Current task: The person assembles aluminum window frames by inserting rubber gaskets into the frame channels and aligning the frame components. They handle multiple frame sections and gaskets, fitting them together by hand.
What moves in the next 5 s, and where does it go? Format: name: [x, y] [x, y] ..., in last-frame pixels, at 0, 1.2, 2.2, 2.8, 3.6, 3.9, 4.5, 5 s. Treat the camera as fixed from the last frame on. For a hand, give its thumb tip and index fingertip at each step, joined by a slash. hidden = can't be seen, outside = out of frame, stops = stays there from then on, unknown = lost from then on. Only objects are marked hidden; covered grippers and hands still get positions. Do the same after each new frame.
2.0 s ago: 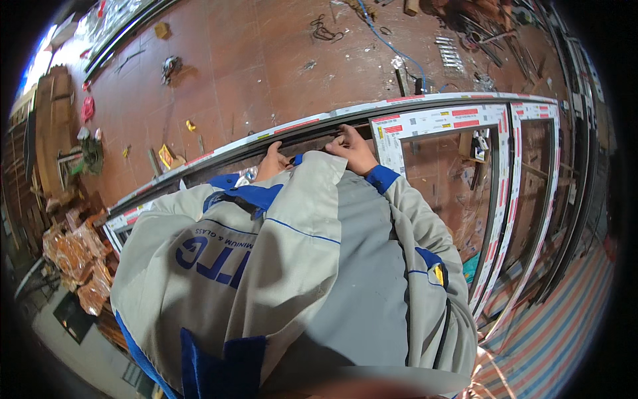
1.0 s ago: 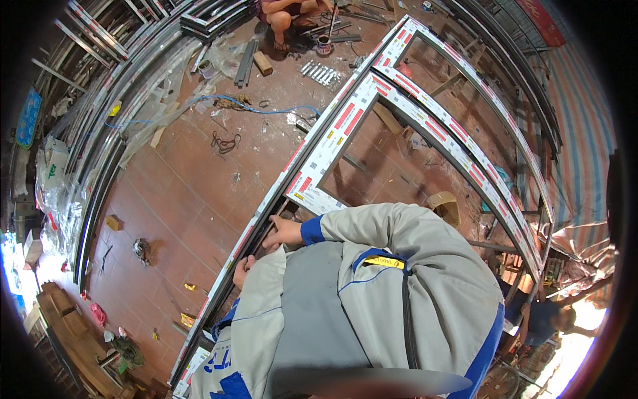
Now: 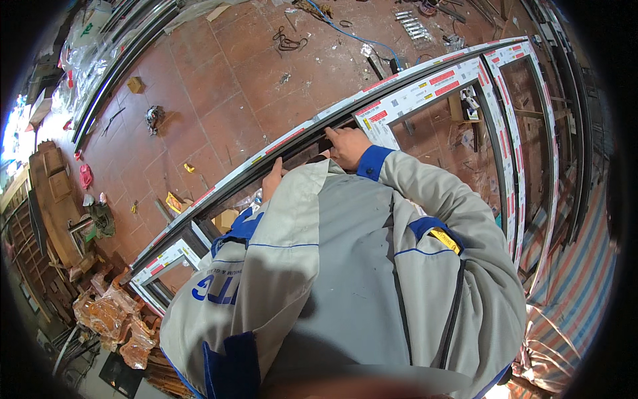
left hand: [289, 172]/[277, 160] [304, 167]/[289, 153] [306, 174]/[286, 152] [306, 173]/[281, 154] [294, 175]/[281, 157] [297, 178]/[282, 157] [318, 163]/[309, 148] [328, 174]/[300, 146]
right hand: [327, 155]/[329, 134] [328, 126]/[330, 131] [323, 135]/[330, 134] [321, 143]/[326, 132] [324, 141]/[326, 132] [326, 140]/[328, 127] [329, 152]/[327, 132] [330, 148]/[352, 115]

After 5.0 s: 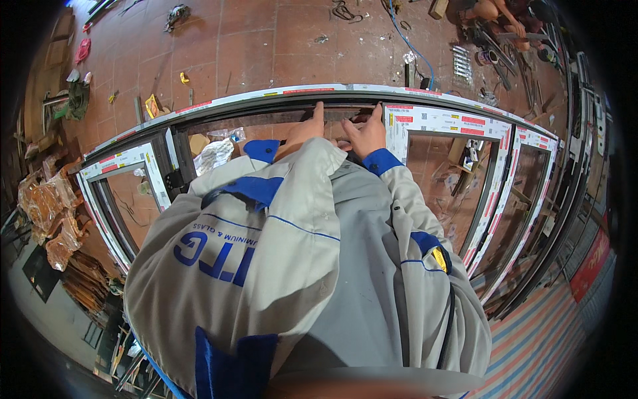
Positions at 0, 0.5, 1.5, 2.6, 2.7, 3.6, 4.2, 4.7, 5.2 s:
left hand: [327, 145]/[314, 105] [332, 132]/[324, 105] [330, 137]/[317, 102] [320, 136]/[313, 114] [299, 135]/[281, 110] [255, 130]/[230, 110] [249, 121]/[246, 106] [268, 123]/[257, 106] [262, 121]/[255, 106]
right hand: [343, 121]/[378, 105] [341, 131]/[377, 104] [343, 131]/[379, 105] [331, 130]/[371, 105] [316, 134]/[351, 103] [300, 140]/[300, 99] [288, 135]/[304, 99] [301, 136]/[318, 98] [305, 124]/[316, 101]

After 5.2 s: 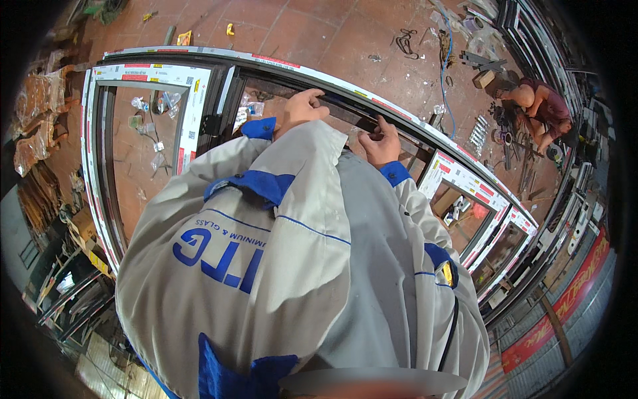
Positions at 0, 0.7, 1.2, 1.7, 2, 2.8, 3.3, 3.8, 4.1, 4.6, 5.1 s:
aluminum window sash with white protective tape: [459, 221] [459, 221] [459, 221] [459, 221] [459, 221] [431, 250] [429, 239] [433, 239] [435, 242] stops
blue marker pen: hidden [373, 117] [417, 182] [437, 246] [442, 270] [493, 252] [487, 239] [489, 240] [489, 241] [490, 242] [485, 243]
left hand: [321, 109]/[319, 92] [310, 107]/[310, 90] [489, 288]/[535, 327] [535, 323]/[543, 332] [536, 323]/[542, 330] [376, 161]/[362, 138] [399, 162]/[394, 159] [405, 163]/[401, 156] [398, 166]/[398, 158] [392, 160]/[392, 150] [392, 157]/[391, 147]
right hand: [361, 132]/[377, 116] [353, 100]/[348, 105] [413, 144]/[398, 150] [415, 212]/[415, 205] [435, 231]/[431, 229] [461, 241]/[486, 246] [461, 233]/[484, 235] [464, 232]/[486, 238] [463, 235]/[484, 240] [465, 233]/[486, 238] [460, 237]/[483, 243]

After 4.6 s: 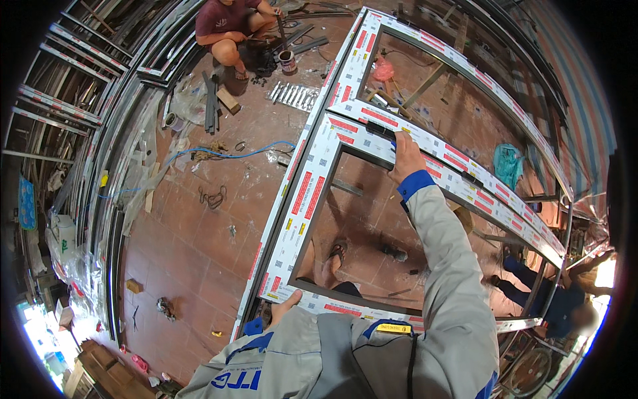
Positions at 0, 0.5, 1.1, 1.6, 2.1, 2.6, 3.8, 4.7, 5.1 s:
aluminum window sash with white protective tape: [394, 237] [398, 238] [397, 238] [408, 236] stops
blue marker pen: [394, 148] [402, 154] [403, 151] [357, 289] [355, 259] [435, 224] [418, 153] [420, 150] [421, 149]
blue pen cap: hidden hidden hidden [339, 304] [331, 263] [298, 248] [312, 151] stops
left hand: [297, 292]/[292, 285] [291, 298]/[286, 291] [291, 290]/[291, 285] [325, 302]/[319, 274] [345, 269]/[341, 261] [320, 251]/[305, 256] [331, 161]/[309, 155] [334, 159]/[311, 152] unknown
right hand: [394, 167]/[396, 132] [401, 171]/[405, 135] [395, 172]/[404, 130] [365, 264]/[342, 276] [347, 247]/[340, 261] [447, 206]/[431, 220] [413, 145]/[413, 146] stops

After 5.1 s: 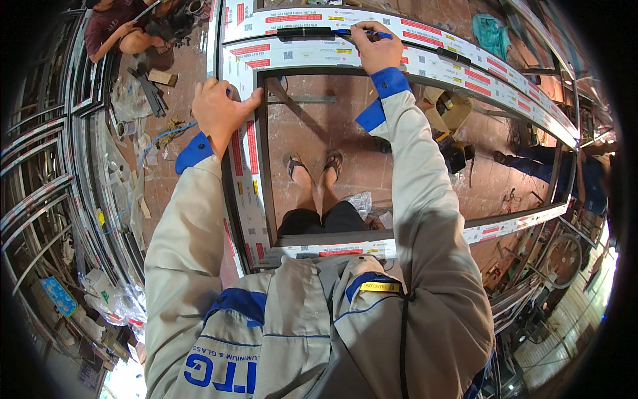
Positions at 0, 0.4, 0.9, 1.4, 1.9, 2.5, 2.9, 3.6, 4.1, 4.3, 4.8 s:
blue marker pen: [364, 33] [364, 34] [364, 34] [333, 158] [332, 150] [360, 28] [359, 29] [360, 29] [362, 31] [383, 57] [326, 183]
blue pen cap: [230, 92] [229, 92] [229, 93] [236, 87] [234, 86] [229, 91] [231, 90] [232, 92] [233, 91] [234, 99] [239, 118]
right hand: [352, 29]/[356, 29] [353, 30]/[356, 29] [353, 29]/[356, 29] [323, 155]/[324, 155] [326, 147]/[326, 141] [349, 22]/[351, 24] [347, 24]/[349, 25] [349, 25]/[350, 25] [351, 26]/[352, 27] [357, 49]/[357, 50] [315, 183]/[312, 179]

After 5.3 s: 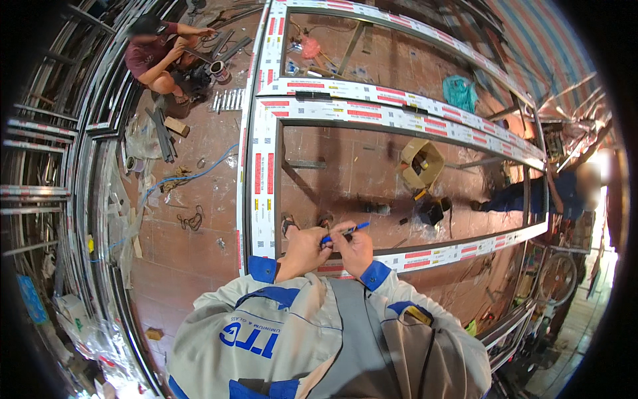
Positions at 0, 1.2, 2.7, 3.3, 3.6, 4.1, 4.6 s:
aluminum window sash with white protective tape: [389, 188] [389, 188] [438, 191] [468, 127] [439, 55] [383, 29] [372, 65]
blue marker pen: [346, 232] [272, 388] hidden hidden hidden hidden hidden
blue pen cap: [327, 239] outside hidden hidden hidden hidden hidden
left hand: [327, 245]/[324, 240] [264, 381]/[258, 359] outside/[367, 367] [379, 146]/[471, 115] [414, 28]/outside [350, 115]/[354, 87] [348, 101]/[347, 85]
right hand: [333, 235]/[331, 233] [365, 282]/[367, 278] [445, 262]/[434, 239] [556, 204]/[548, 165] [564, 101]/[550, 69] outside [402, 3]/[399, 4]

